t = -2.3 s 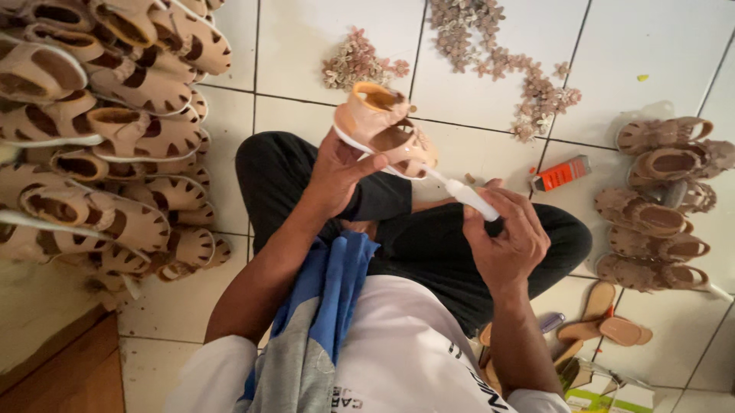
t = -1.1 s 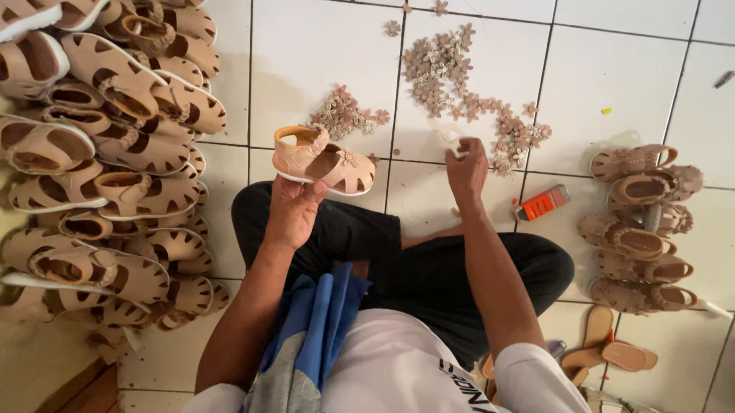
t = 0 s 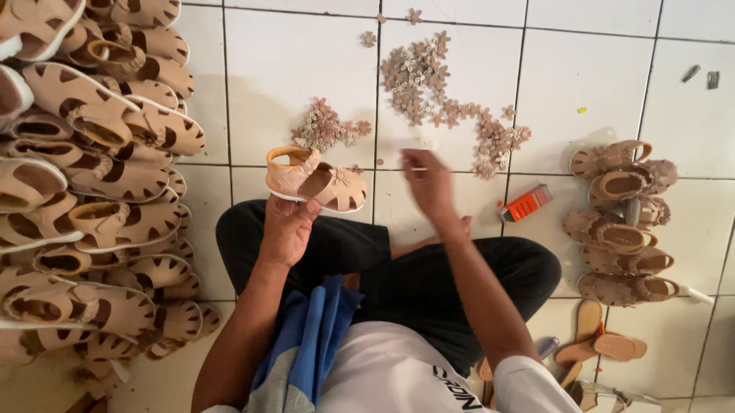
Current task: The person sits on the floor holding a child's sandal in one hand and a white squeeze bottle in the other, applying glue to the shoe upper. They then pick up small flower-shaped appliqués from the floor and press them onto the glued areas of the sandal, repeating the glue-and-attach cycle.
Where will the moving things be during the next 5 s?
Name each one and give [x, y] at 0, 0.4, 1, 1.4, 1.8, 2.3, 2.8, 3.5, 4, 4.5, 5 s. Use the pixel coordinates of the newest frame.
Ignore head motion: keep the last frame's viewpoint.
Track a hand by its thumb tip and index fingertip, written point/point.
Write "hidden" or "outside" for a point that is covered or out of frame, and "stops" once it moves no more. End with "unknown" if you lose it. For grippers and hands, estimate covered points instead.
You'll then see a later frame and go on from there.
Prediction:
beige child's sandal with white sole: [315, 181] [306, 183] [321, 192] [321, 194] [333, 194] [344, 197] [343, 199] [343, 201] [342, 198] [301, 188] [276, 183]
small bunch of flower appliqués: hidden [394, 112] [420, 172] stops
beige flower appliqué: hidden hidden hidden [429, 180] [438, 185] [376, 220] [372, 214] [375, 212] [382, 216] [394, 204] [404, 193]
left hand: [315, 204]/[304, 170] [306, 206]/[295, 171] [320, 217]/[311, 179] [320, 217]/[312, 182] [333, 220]/[324, 181] [349, 224]/[334, 181] [348, 227]/[330, 183] [351, 229]/[332, 180] [345, 226]/[327, 180] [309, 211]/[290, 174] [285, 209]/[264, 172]
right hand: [405, 152]/[406, 141] [370, 140]/[380, 120] [444, 178]/[456, 166] [426, 178]/[437, 176] [443, 183]/[442, 177] [389, 229]/[392, 228] [380, 222]/[384, 223] [382, 219]/[383, 221] [389, 223]/[391, 224] [394, 178]/[398, 169] [337, 139]/[351, 127]

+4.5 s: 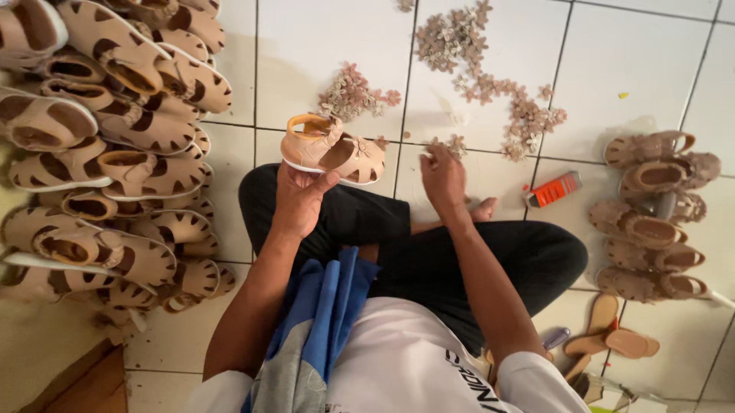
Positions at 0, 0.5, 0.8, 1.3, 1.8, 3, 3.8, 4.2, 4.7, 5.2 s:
beige child's sandal with white sole: [331, 151] [306, 145] [309, 145] [347, 148] [345, 154] [344, 156] [346, 156] [354, 155] [377, 169] [390, 183]
pink flower appliqué: hidden [377, 106] [379, 112] [376, 174] [373, 169] [371, 171] [373, 171] [380, 173] [377, 199] [375, 211]
left hand: [336, 176]/[320, 136] [313, 172]/[294, 133] [316, 171]/[299, 134] [352, 176]/[332, 132] [351, 185]/[332, 139] [350, 185]/[332, 140] [353, 184]/[335, 139] [355, 180]/[343, 142] [355, 154]/[383, 150] [373, 169]/[392, 155]
right hand: [421, 152]/[426, 143] [366, 108]/[381, 95] [379, 112]/[376, 109] [388, 182]/[389, 180] [382, 175]/[387, 178] [380, 176]/[384, 179] [381, 175]/[386, 179] [387, 178]/[399, 188] [387, 190]/[394, 164] [376, 213]/[376, 210]

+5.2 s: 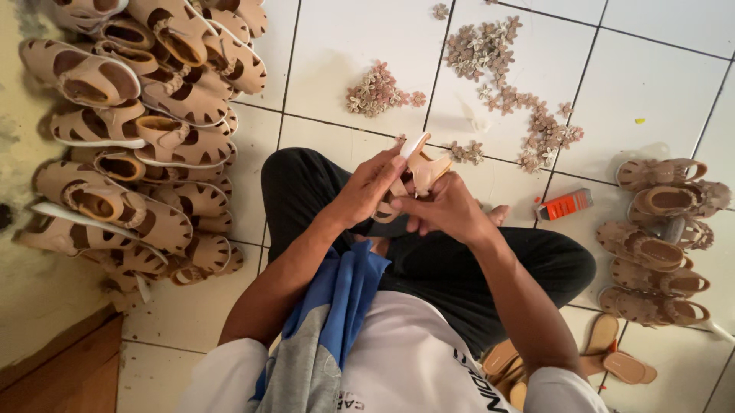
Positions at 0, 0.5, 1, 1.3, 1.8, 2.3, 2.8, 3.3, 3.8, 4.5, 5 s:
beige child's sandal with white sole: [411, 174] [411, 178] [414, 158] [415, 161] [417, 163] [417, 164] [422, 173] [390, 151] [356, 126] [380, 134] [381, 136]
white squeeze glue bottle: [479, 125] [479, 125] [479, 125] [479, 125] [479, 125] [479, 125] [479, 125] [479, 125] [479, 125] [490, 191] [478, 198]
pink flower appliqué: [394, 201] [401, 203] [412, 185] [416, 185] [418, 191] [415, 194] [421, 195] hidden hidden hidden hidden
left hand: [397, 159]/[415, 150] [401, 164]/[420, 162] [394, 140]/[416, 135] [392, 147]/[410, 131] [398, 151]/[405, 131] [399, 153]/[407, 135] [406, 166]/[421, 157] [361, 145]/[391, 144] [330, 135]/[350, 117] [369, 157]/[361, 119] [373, 161]/[363, 122]
right hand: [396, 201]/[395, 200] [402, 203]/[408, 205] [441, 186]/[447, 175] [421, 193]/[428, 194] [421, 195]/[428, 196] [419, 201]/[421, 193] [428, 195]/[434, 191] [442, 157]/[446, 145] [470, 138]/[505, 127] [488, 197]/[494, 181] [482, 200]/[489, 187]

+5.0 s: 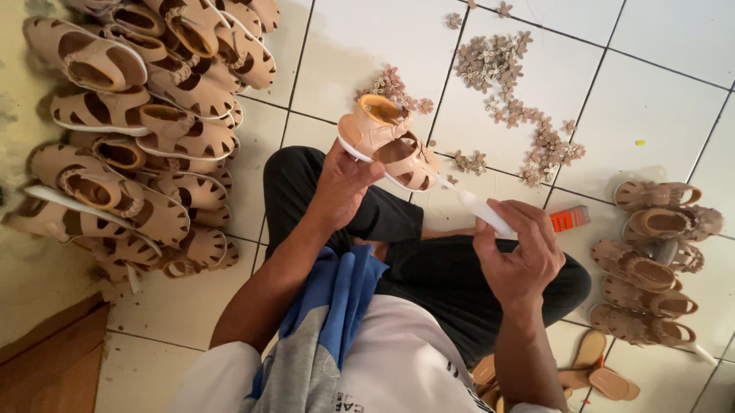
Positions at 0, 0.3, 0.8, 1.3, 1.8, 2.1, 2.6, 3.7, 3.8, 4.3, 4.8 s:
beige child's sandal with white sole: [388, 142] [390, 144] [391, 147] [391, 148] [391, 149] [391, 150] [377, 141] [351, 142] [350, 143] [373, 152] [374, 156]
white squeeze glue bottle: [483, 211] [478, 209] [480, 211] [482, 216] [480, 214] [478, 214] [495, 194] [466, 129] stops
pink flower appliqué: hidden hidden hidden hidden hidden hidden hidden [405, 142] [406, 148] [407, 177] [401, 174]
left hand: [379, 166]/[371, 126] [381, 170]/[373, 129] [383, 172]/[375, 130] [382, 172]/[376, 133] [382, 174]/[376, 135] [382, 174]/[376, 137] [368, 165]/[363, 128] [342, 162]/[335, 128] [342, 164]/[334, 131] [368, 174]/[357, 136] [372, 179]/[362, 136]
right hand: [487, 213]/[495, 201] [480, 212]/[490, 201] [483, 215]/[491, 203] [481, 217]/[492, 205] [480, 217]/[488, 204] [479, 217]/[487, 204] [494, 200]/[504, 190] [402, 143]/[408, 138] [401, 142]/[406, 138] [421, 186]/[421, 182] [410, 182]/[414, 183]

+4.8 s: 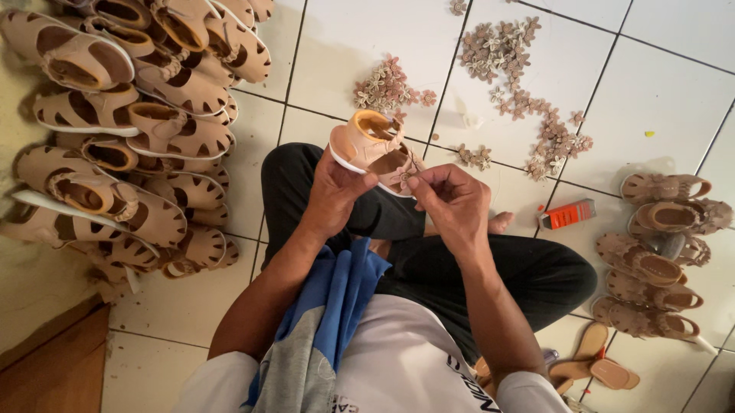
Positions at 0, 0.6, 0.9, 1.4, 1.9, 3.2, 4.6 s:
beige child's sandal with white sole: [376, 153] [378, 153] [385, 156] [407, 162] [411, 174] [425, 179] [420, 172]
pink flower appliqué: [405, 174] [409, 173] [416, 173] [407, 193] [396, 208] [418, 206] [412, 196]
left hand: [375, 177]/[363, 132] [379, 180]/[366, 132] [383, 183]/[372, 140] [385, 156]/[404, 135] [399, 162]/[420, 148] [416, 161]/[434, 162] [398, 155]/[422, 160]
right hand: [414, 179]/[418, 180] [416, 179]/[419, 181] [416, 179]/[427, 187] [431, 185]/[435, 160] [395, 207]/[402, 201] [447, 193]/[461, 174] [435, 207]/[443, 191]

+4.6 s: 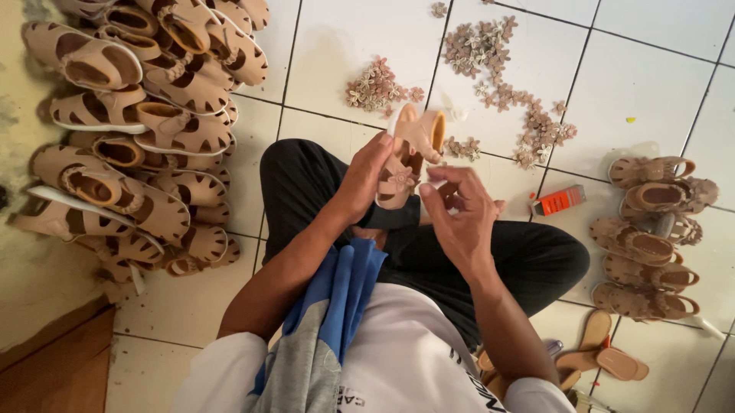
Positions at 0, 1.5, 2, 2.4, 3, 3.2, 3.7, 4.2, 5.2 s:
beige child's sandal with white sole: [409, 156] [420, 157] [421, 149] [418, 149] [409, 152] [402, 151] [390, 139] [384, 125] [396, 141]
white squeeze glue bottle: [457, 114] [457, 114] [457, 114] [457, 114] [457, 114] [457, 114] [457, 114] [461, 123] [477, 220]
pink flower appliqué: [403, 180] [414, 187] [417, 185] [420, 178] [410, 175] [405, 173] [388, 161] [381, 147] [382, 167]
left hand: [387, 140]/[411, 147] [407, 148]/[418, 124] [405, 141]/[415, 113] [400, 142]/[401, 111] [385, 133]/[412, 132] [373, 133]/[412, 134] [361, 124]/[393, 124] [358, 113]/[392, 118] [368, 127]/[407, 127]
right hand: [423, 185]/[430, 170] [417, 192]/[413, 189] [427, 187]/[430, 173] [428, 183]/[431, 184] [446, 192]/[446, 195] [466, 179]/[465, 184] [447, 129]/[480, 113] [454, 122]/[468, 124] [483, 218]/[495, 211]

